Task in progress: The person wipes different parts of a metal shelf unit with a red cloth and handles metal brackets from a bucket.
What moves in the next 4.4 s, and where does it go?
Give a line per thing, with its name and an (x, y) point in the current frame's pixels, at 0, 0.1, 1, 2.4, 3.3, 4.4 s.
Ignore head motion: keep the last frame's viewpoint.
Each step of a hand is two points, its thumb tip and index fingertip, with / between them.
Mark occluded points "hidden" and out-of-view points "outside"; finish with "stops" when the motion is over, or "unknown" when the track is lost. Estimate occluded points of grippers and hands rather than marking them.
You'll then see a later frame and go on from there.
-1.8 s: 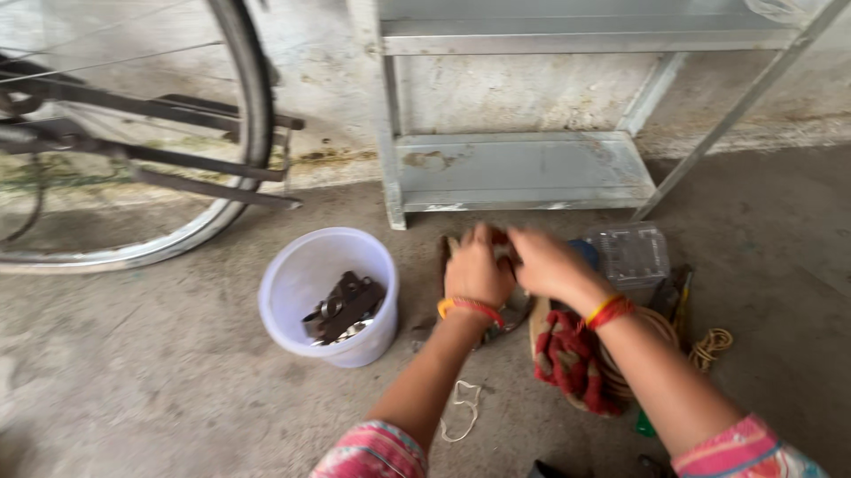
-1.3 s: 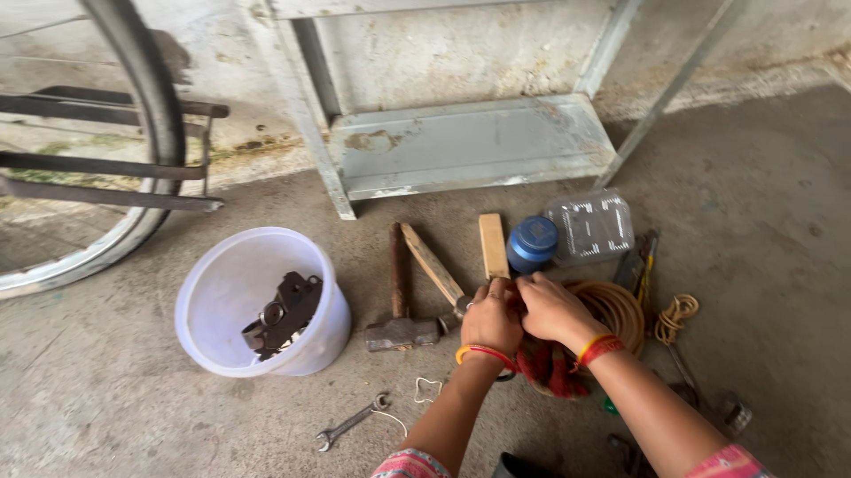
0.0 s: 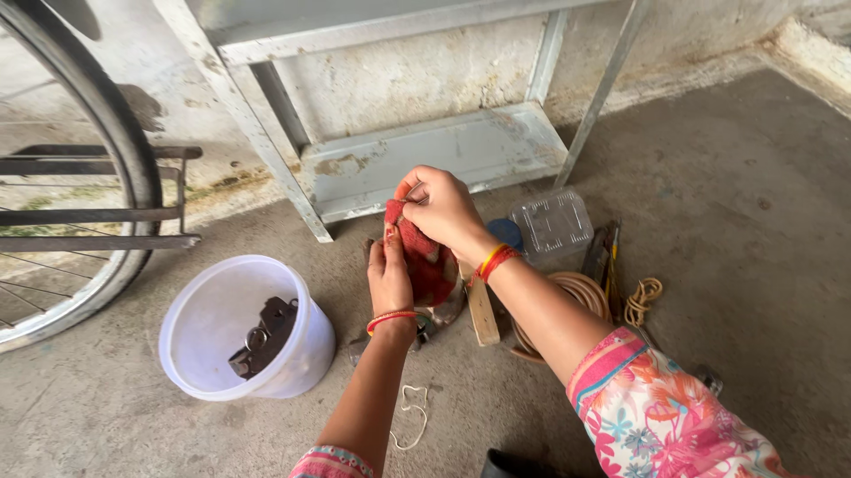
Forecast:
red cloth: (422, 255) (402, 241) (285, 133) (317, 117) (325, 136) (356, 141)
left hand: (388, 231)/(403, 235) (374, 218)/(385, 228) (301, 175)/(260, 171) (302, 176)/(280, 177) (315, 175)/(255, 168) (359, 229)/(346, 186)
right hand: (409, 208)/(402, 199) (393, 198)/(387, 190) (322, 180)/(311, 156) (332, 149)/(331, 132) (319, 181)/(314, 163) (360, 177)/(354, 160)

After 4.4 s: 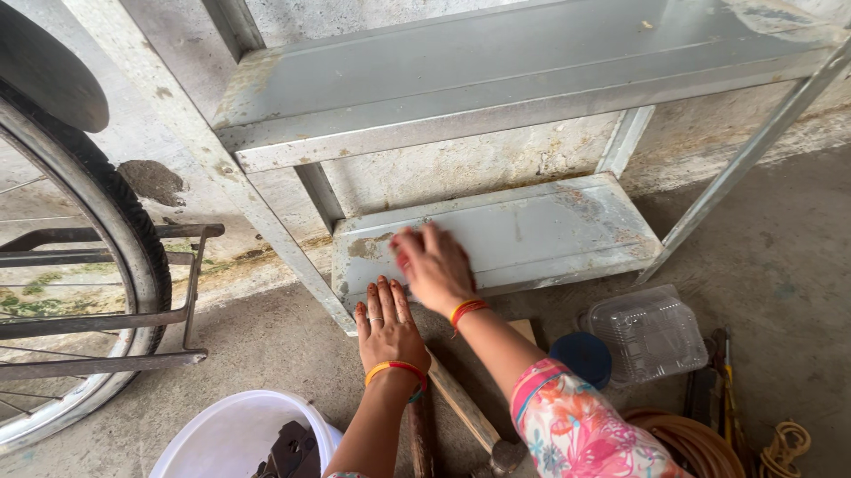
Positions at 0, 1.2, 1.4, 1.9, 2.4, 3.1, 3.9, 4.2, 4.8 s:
red cloth: (419, 255) (474, 226) (450, 238) (485, 232) (506, 234) (507, 241) (563, 219) (508, 228) (518, 211)
left hand: (406, 339)/(390, 280) (430, 339)/(391, 267) (428, 334)/(397, 263) (443, 329)/(411, 256) (445, 327)/(421, 255) (494, 325)/(466, 254) (499, 319)/(468, 251) stops
right hand: (407, 265)/(399, 244) (454, 227)/(455, 198) (433, 247)/(425, 215) (467, 240)/(465, 211) (495, 238)/(490, 211) (493, 245)/(490, 218) (538, 218)/(549, 186) (481, 230)/(479, 204) (499, 215)/(497, 190)

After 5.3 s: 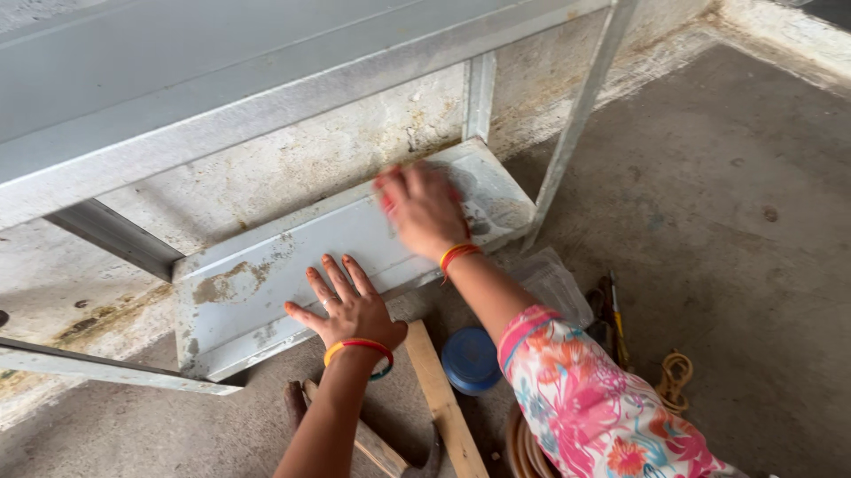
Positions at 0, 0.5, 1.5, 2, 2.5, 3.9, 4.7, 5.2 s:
red cloth: (410, 199) (452, 162) (369, 255) (306, 292) (272, 310) (285, 294) (154, 370) (108, 349)
left hand: (397, 325)/(342, 260) (425, 310)/(378, 229) (386, 320)/(343, 261) (313, 355)/(231, 328) (317, 366)/(215, 340) (305, 386)/(227, 346) (11, 424)/(91, 369) outside/(60, 337)
right hand: (396, 207)/(390, 181) (436, 173)/(436, 138) (349, 269)/(357, 229) (299, 311)/(278, 273) (227, 342)/(204, 323) (268, 308)/(233, 279) (111, 442)/(26, 442) (58, 410)/outside

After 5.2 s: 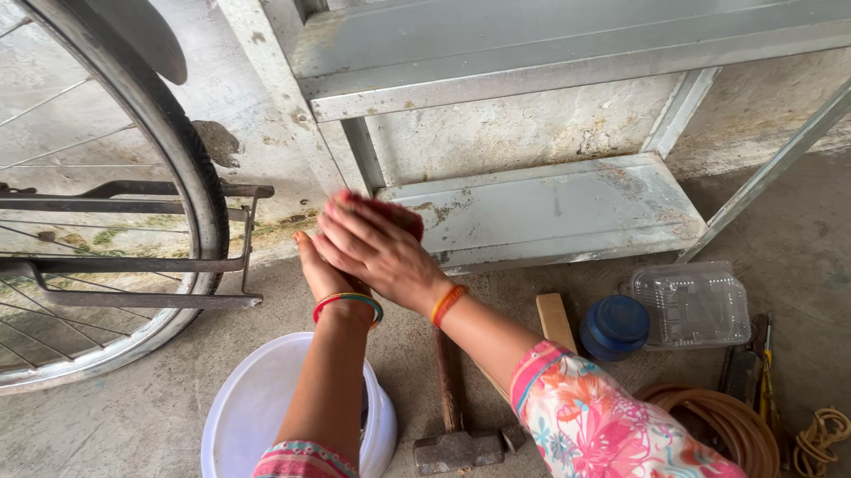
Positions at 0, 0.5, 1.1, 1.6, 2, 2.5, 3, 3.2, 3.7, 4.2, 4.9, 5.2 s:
red cloth: (383, 218) (355, 174) (321, 90) outside outside outside outside (262, 21) (369, 47) (474, 53) (577, 56) (620, 48)
left hand: (295, 233)/(334, 207) (295, 227)/(345, 211) (292, 234)/(346, 225) (250, 156)/(276, 138) outside (272, 15)/outside (327, 74)/outside (289, 101)/(211, 8) (323, 114)/(203, 31) (434, 139)/(420, 22) (548, 124)/outside (554, 128)/outside
right hand: (344, 245)/(312, 227) (316, 219)/(283, 189) (273, 125)/(209, 89) outside outside outside outside (289, 74)/outside (397, 83)/(369, 45) (469, 92)/(453, 70) (596, 92)/(595, 80) (632, 86)/(639, 70)

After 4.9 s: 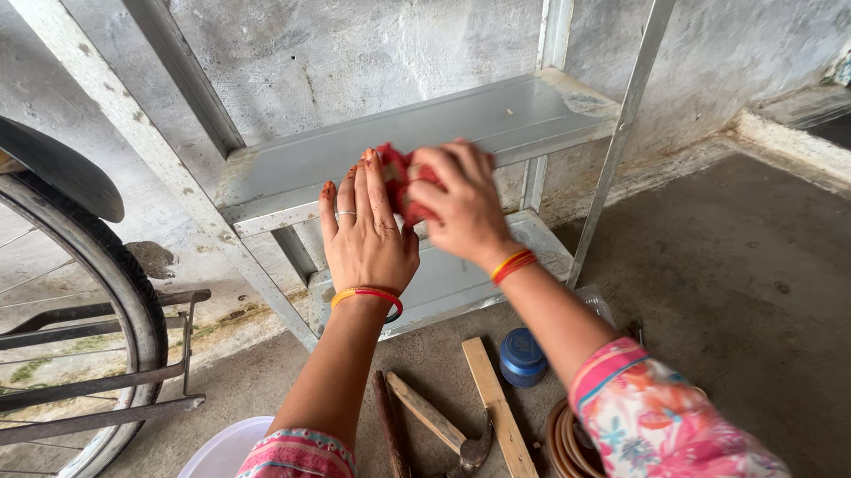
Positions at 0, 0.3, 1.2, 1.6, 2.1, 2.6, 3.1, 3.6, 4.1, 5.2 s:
red cloth: (410, 182) (435, 174) (510, 149) (529, 142) (553, 130) (453, 160) (334, 193) (236, 213) (233, 196) (219, 172)
left hand: (404, 225)/(366, 152) (411, 225)/(372, 153) (459, 227)/(422, 151) (452, 223)/(420, 156) (447, 221)/(421, 163) (464, 213)/(429, 155) (345, 231)/(286, 194) (265, 242)/(176, 210) (245, 252)/(185, 223) (224, 205)/(171, 195)
right hand: (430, 200)/(423, 196) (452, 194)/(449, 187) (529, 167)/(526, 160) (541, 159)/(547, 154) (565, 157)/(570, 144) (457, 180)/(459, 165) (350, 219)/(339, 195) (240, 221)/(225, 209) (227, 194)/(227, 190) (227, 187)/(234, 184)

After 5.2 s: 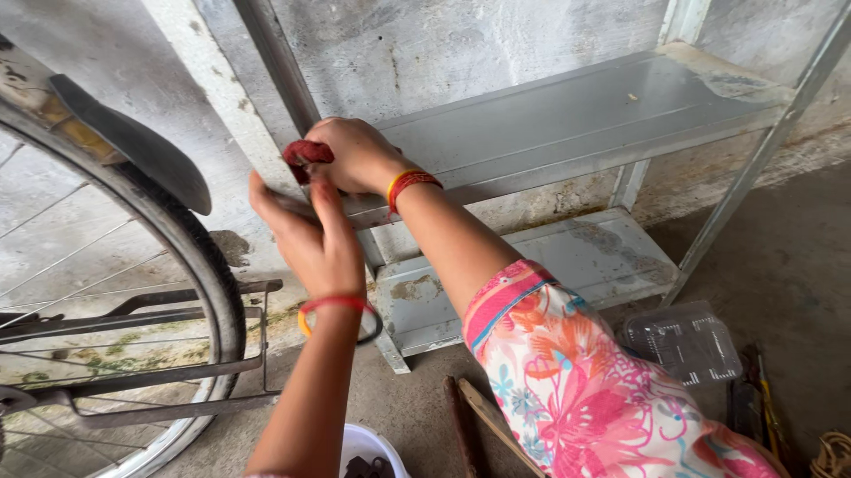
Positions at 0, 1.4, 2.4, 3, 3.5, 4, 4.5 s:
red cloth: (311, 158) (331, 133) (429, 109) (421, 120) (475, 100) (519, 97) (501, 101)
left hand: (322, 193)/(269, 182) (304, 206)/(264, 176) (304, 214)/(242, 168) (410, 143)/(394, 146) (401, 147)/(395, 144) stops
right hand: (318, 174)/(324, 171) (331, 137)/(333, 139) (409, 120)/(410, 112) (396, 108)/(392, 114) (447, 96)/(448, 100) (484, 88)/(490, 91) (465, 105)/(462, 106)

